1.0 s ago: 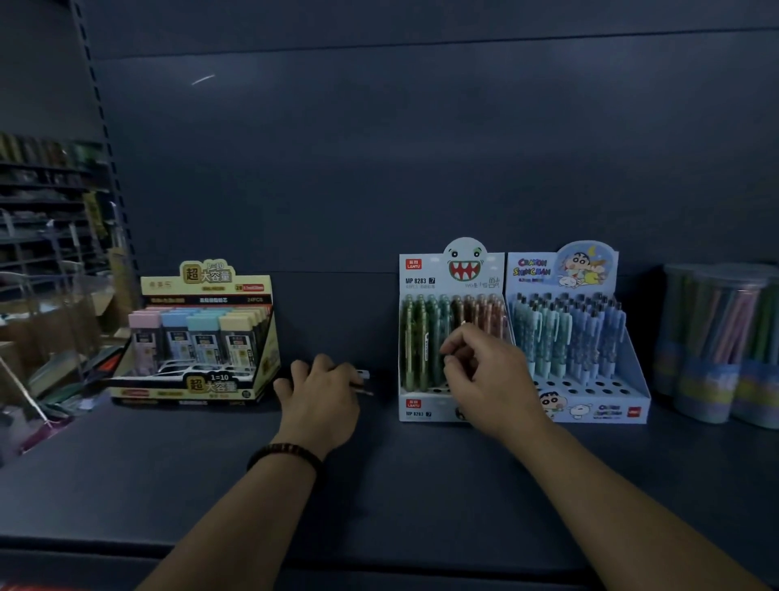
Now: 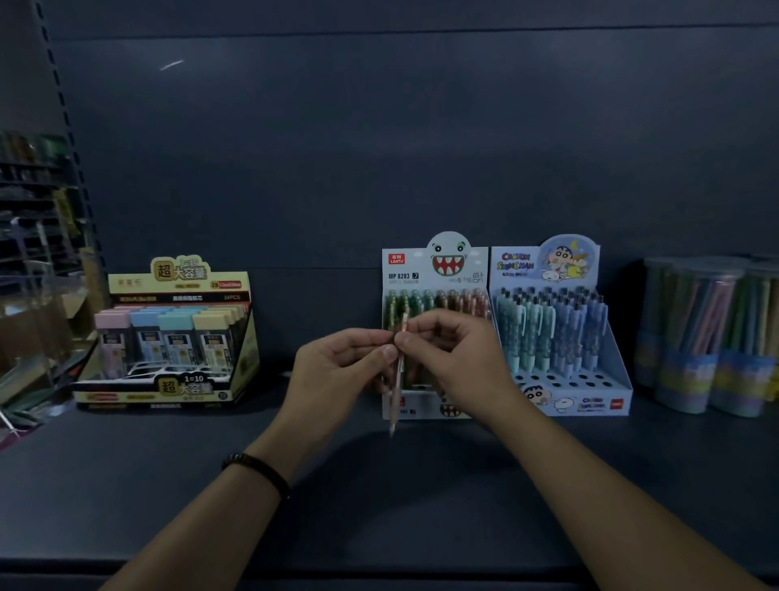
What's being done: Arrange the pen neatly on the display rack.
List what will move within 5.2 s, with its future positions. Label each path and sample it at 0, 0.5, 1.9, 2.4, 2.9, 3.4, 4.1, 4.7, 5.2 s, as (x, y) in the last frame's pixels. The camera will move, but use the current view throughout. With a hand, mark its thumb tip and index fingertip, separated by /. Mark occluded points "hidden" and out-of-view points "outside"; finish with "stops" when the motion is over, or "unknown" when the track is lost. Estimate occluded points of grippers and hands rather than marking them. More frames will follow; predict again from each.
translucent pink pen: (397, 378) (492, 313) (475, 339) (478, 326) stops
light blue patterned pen: (326, 371) (326, 371) (326, 371) (326, 371) (326, 371) (337, 365) (398, 378) (462, 347) (596, 309)
left hand: (392, 352)/(391, 340) (417, 401)/(425, 383) (411, 400)/(429, 397) (303, 378)/(317, 359) (330, 383)/(334, 354) (344, 358)/(349, 360) (388, 344)/(392, 341) (441, 376)/(438, 350) (526, 395)/(535, 370)
right hand: (400, 339)/(402, 336) (510, 274)/(516, 256) (492, 313)/(471, 297) (409, 355)/(406, 356) (400, 373)/(399, 378) (414, 367)/(411, 371) (399, 344)/(399, 334) (457, 316)/(462, 319) (577, 283)/(584, 251)

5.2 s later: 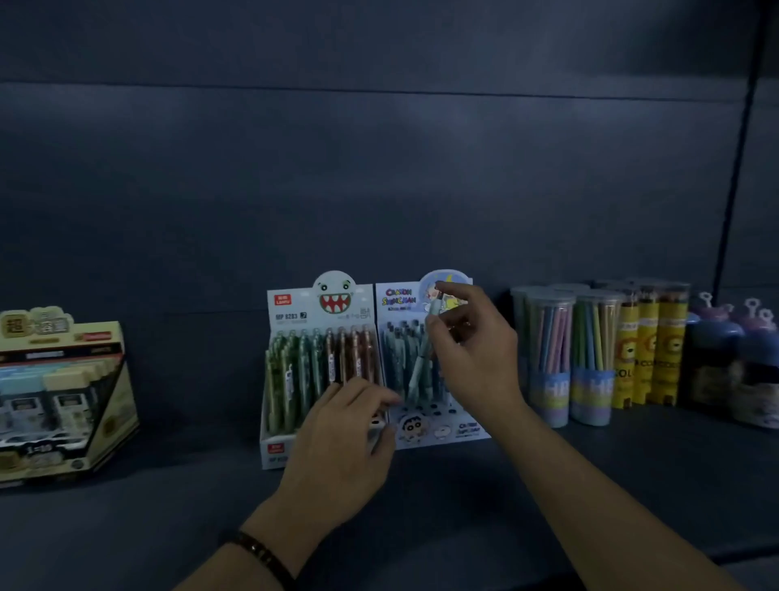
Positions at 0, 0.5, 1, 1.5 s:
light blue patterned pen: (425, 346) (414, 364) (399, 374) (401, 373)
left hand: (397, 429)/(404, 404) (381, 436)/(405, 419) (381, 439)/(403, 425) (373, 446)/(395, 428)
right hand: (436, 317)/(439, 288) (414, 338)/(414, 310) (420, 362)/(395, 327) (416, 386)/(404, 354)

